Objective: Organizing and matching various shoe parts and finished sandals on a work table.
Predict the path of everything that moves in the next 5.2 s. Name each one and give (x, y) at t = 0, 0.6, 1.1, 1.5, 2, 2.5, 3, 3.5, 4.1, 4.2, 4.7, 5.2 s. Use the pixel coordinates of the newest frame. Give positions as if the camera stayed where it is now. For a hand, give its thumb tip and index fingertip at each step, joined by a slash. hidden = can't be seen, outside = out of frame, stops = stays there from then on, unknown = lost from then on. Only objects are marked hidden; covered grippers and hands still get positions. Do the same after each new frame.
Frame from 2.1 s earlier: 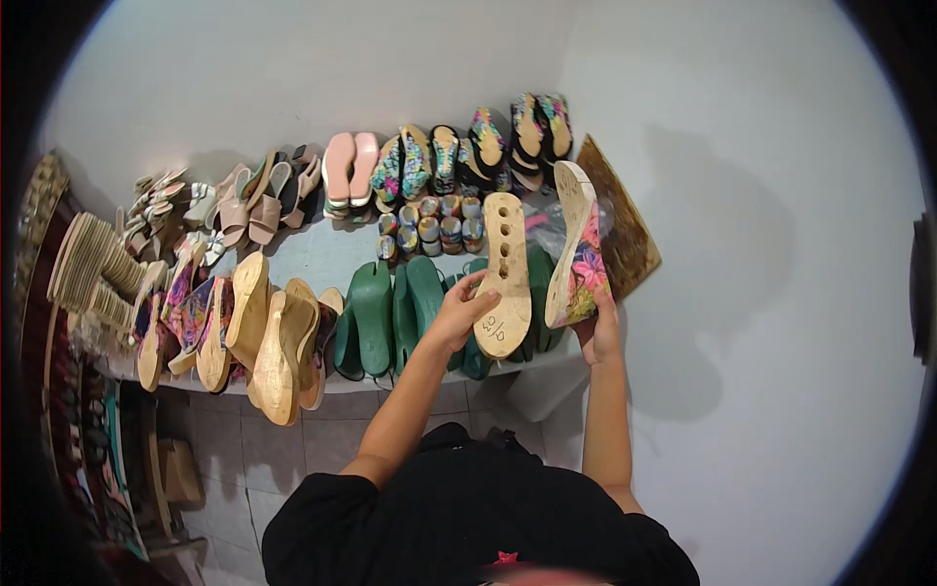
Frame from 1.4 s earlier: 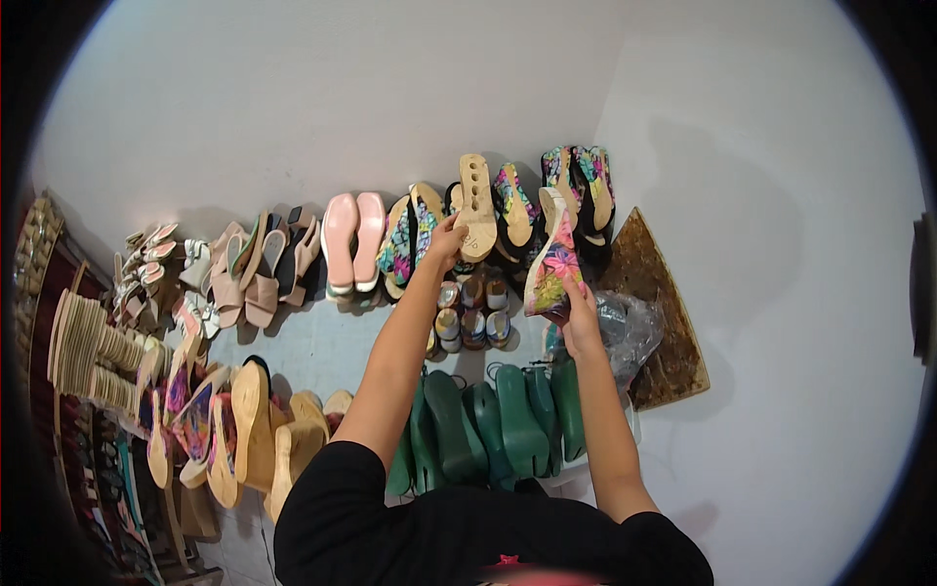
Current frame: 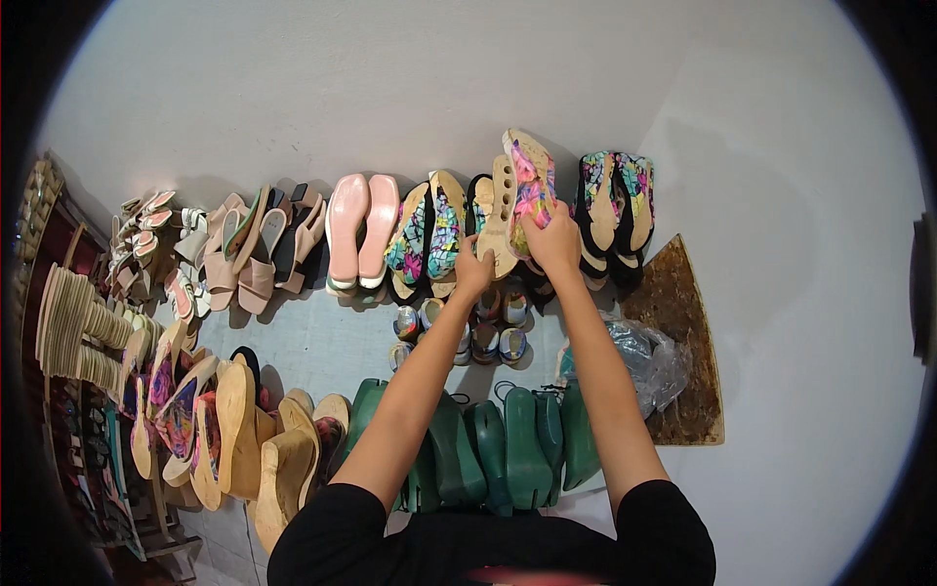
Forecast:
wooden wedge sole with drilled holes: (499, 220) (486, 255) (436, 230) (475, 219) (503, 200) (483, 242) (487, 233) (490, 223) stops
pink floral wedge sole: (531, 188) (499, 189) (480, 187) (577, 186) (583, 264) (504, 218) (516, 215) stops
left hand: (490, 252)/(478, 239) (499, 270)/(480, 252) (429, 225)/(413, 222) (466, 148)/(458, 148) (495, 190)/(482, 160) (494, 250)/(486, 229) (488, 268)/(485, 245) (424, 362)/(423, 331) outside/(219, 551) (203, 584)/(189, 549) (136, 506)/(133, 475) (174, 313)/(172, 322)
right hand: (526, 216)/(554, 210) (488, 238)/(499, 189) (521, 206)/(521, 185) (586, 166)/(588, 163) (589, 237)/(599, 232) (491, 187)/(528, 177) (503, 187)/(527, 189) (497, 199)/(530, 169) (403, 277)/(419, 240) (356, 306)/(366, 270) (265, 367)/(279, 342) (337, 348)/(347, 331)

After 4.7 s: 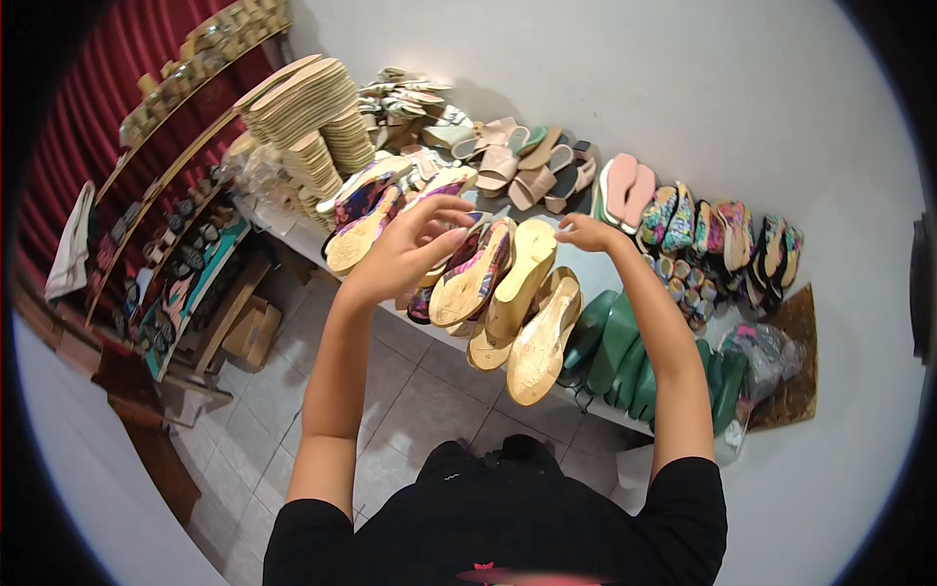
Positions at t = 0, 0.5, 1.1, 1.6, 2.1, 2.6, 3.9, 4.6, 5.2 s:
green flat sole: (534, 141) (534, 141) (534, 141) (529, 145) (628, 130) (656, 195) (641, 191) (630, 215) hidden
tan flat sole: (543, 148) (543, 148) (543, 148) (532, 145) (624, 137) (665, 161) (672, 207) (647, 185) (638, 180)
left hand: (465, 232)/(469, 212) (556, 148)/(530, 155) (537, 177)/(536, 170) (517, 148)/(510, 143) (611, 117)/(602, 115) (666, 167)/(653, 153) (634, 231)/(628, 218) (622, 243)/(613, 231) (567, 207)/(567, 188)
right hand: (556, 237)/(563, 230) (612, 254)/(612, 250) (618, 225)/(612, 219) (632, 234)/(629, 230) (634, 187)/(660, 148) (652, 201)/(659, 194) (668, 221)/(678, 215) (627, 211)/(643, 203) (588, 204)/(595, 206)

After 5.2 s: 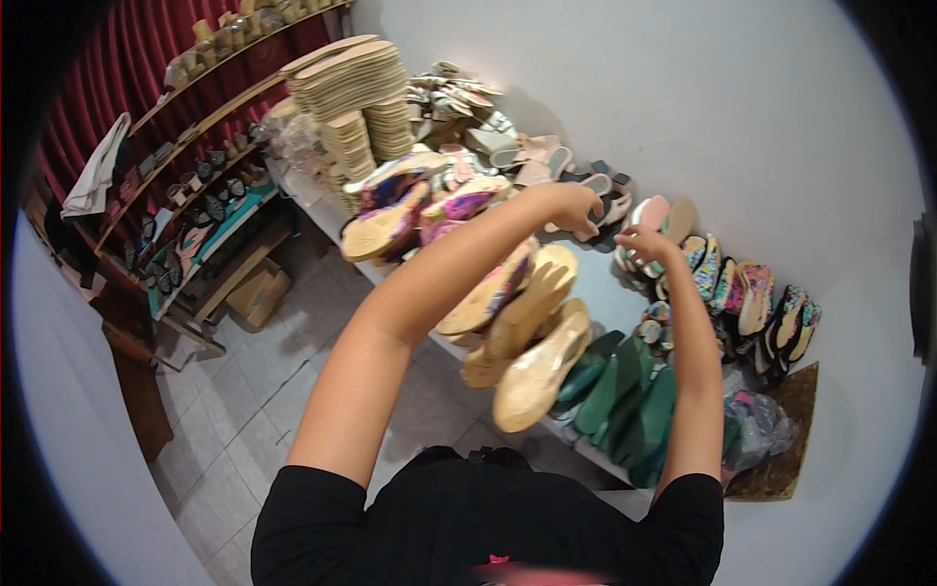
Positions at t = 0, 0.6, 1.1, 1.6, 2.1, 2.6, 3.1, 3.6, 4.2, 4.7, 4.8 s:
white wedge sole: (490, 144) (490, 144) (493, 142) (495, 140) (501, 149) (504, 152) (529, 142) (545, 135) (563, 142) stops
left hand: (597, 238)/(601, 218) (413, 150)/(435, 143) (471, 121)/(483, 119) (505, 154)/(501, 150) (499, 148)/(498, 161) (503, 146)/(506, 158) (539, 136)/(541, 145) (538, 131)/(545, 142) (506, 202)/(525, 197) (508, 195)/(513, 185) (509, 188)/(510, 182)
right hand: (619, 238)/(625, 242) (560, 206)/(573, 212) (495, 155)/(512, 152) (492, 156)/(510, 153) (522, 161)/(537, 162) (541, 179)/(555, 180) (538, 175)/(555, 172) (537, 141)/(557, 117) (553, 153)/(583, 136) stops

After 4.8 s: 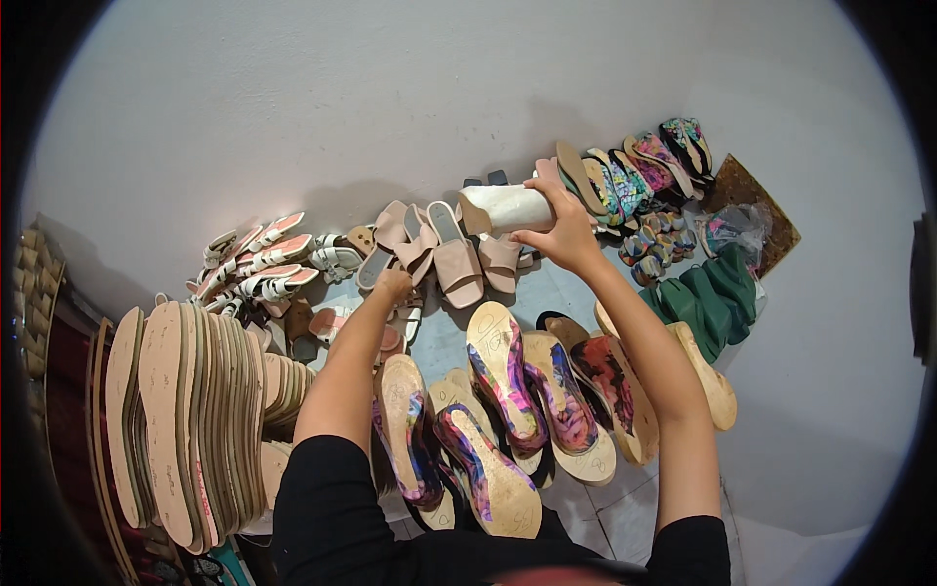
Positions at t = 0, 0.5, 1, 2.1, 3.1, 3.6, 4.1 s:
white wedge sole: (505, 209) (511, 208) (523, 220) (800, 304) (741, 216) (669, 188) (636, 169)
purple floral wedge sole: hidden (357, 251) (347, 182) (805, 207) (719, 160) (686, 147) (675, 149)
left hand: (409, 296)/(401, 289) (372, 260)/(372, 255) (334, 152)/(300, 145) (846, 173)/(817, 117) (720, 150)/(717, 128) (683, 145)/(679, 125) (681, 157)/(665, 151)
right hand: (518, 236)/(533, 185) (522, 232)/(538, 183) (537, 244)/(550, 191) (798, 322)/(824, 292) (756, 241)/(736, 244) (685, 194)/(669, 202) (654, 172)/(632, 185)

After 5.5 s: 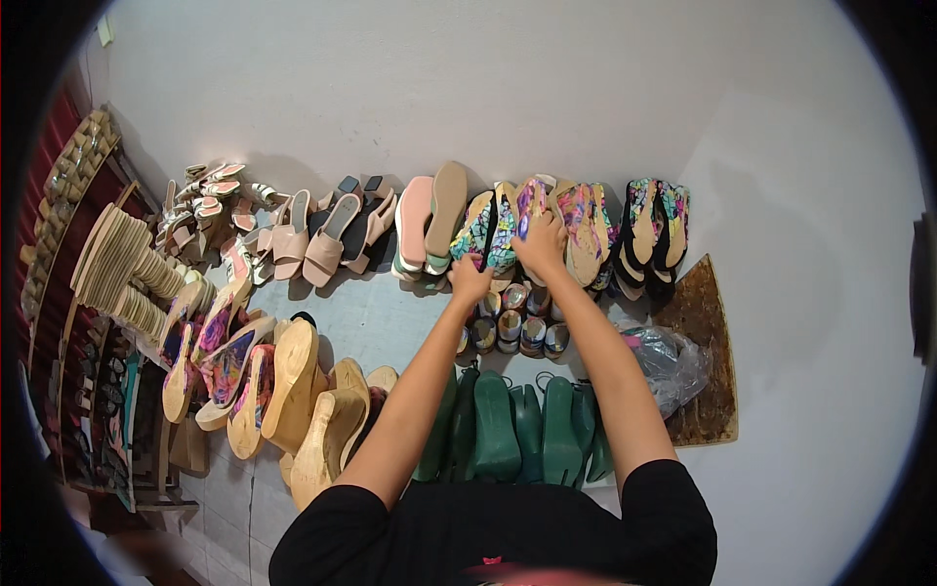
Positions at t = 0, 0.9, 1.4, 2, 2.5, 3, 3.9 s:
white wedge sole: (553, 220) (548, 195) hidden hidden hidden (532, 223) (509, 211)
purple floral wedge sole: (534, 217) (532, 224) (543, 219) (538, 214) (538, 215) (564, 214) (527, 216)
left hand: (493, 272)/(477, 256) (474, 262)/(462, 246) (479, 253)/(469, 237) (509, 268)/(501, 241) (517, 264)/(499, 251) (544, 268)/(529, 229) (515, 249)/(506, 214)
right hand: (517, 240)/(550, 208) (485, 268)/(497, 272) (510, 238)/(535, 210) (520, 256)/(551, 203) (520, 253)/(555, 205) (574, 204)/(571, 194) (512, 255)/(531, 205)

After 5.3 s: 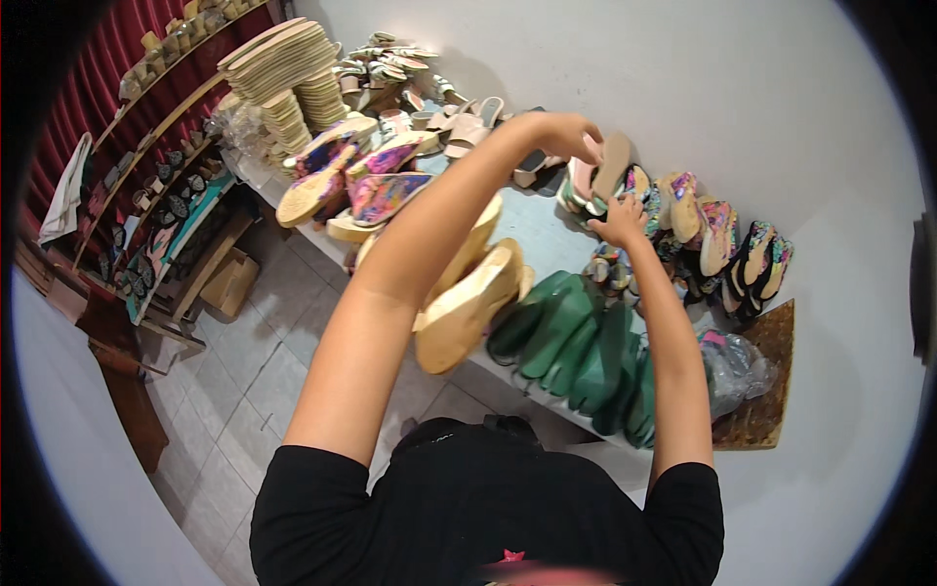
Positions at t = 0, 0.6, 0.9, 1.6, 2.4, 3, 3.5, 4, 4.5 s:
pair of white strappy sandals: (408, 131) (408, 131) (408, 131) (408, 131) (408, 131) (416, 145) (419, 121) (424, 48) (351, 43)
left hand: (597, 165)/(595, 145) (385, 93)/(390, 94) (417, 93)/(421, 94) (422, 80)/(427, 82) (398, 75)/(404, 75) (344, 69)/(354, 67) (327, 84)/(341, 80) (349, 58)/(363, 64) (337, 28)/(370, 28)
right hand: (593, 225)/(610, 199) (526, 203)/(539, 203) (547, 188)/(562, 192) (509, 159)/(526, 163) (433, 102)/(448, 111) (417, 131)/(426, 142) (433, 111)/(429, 118) (452, 44)/(460, 40) (391, 78)/(386, 58)

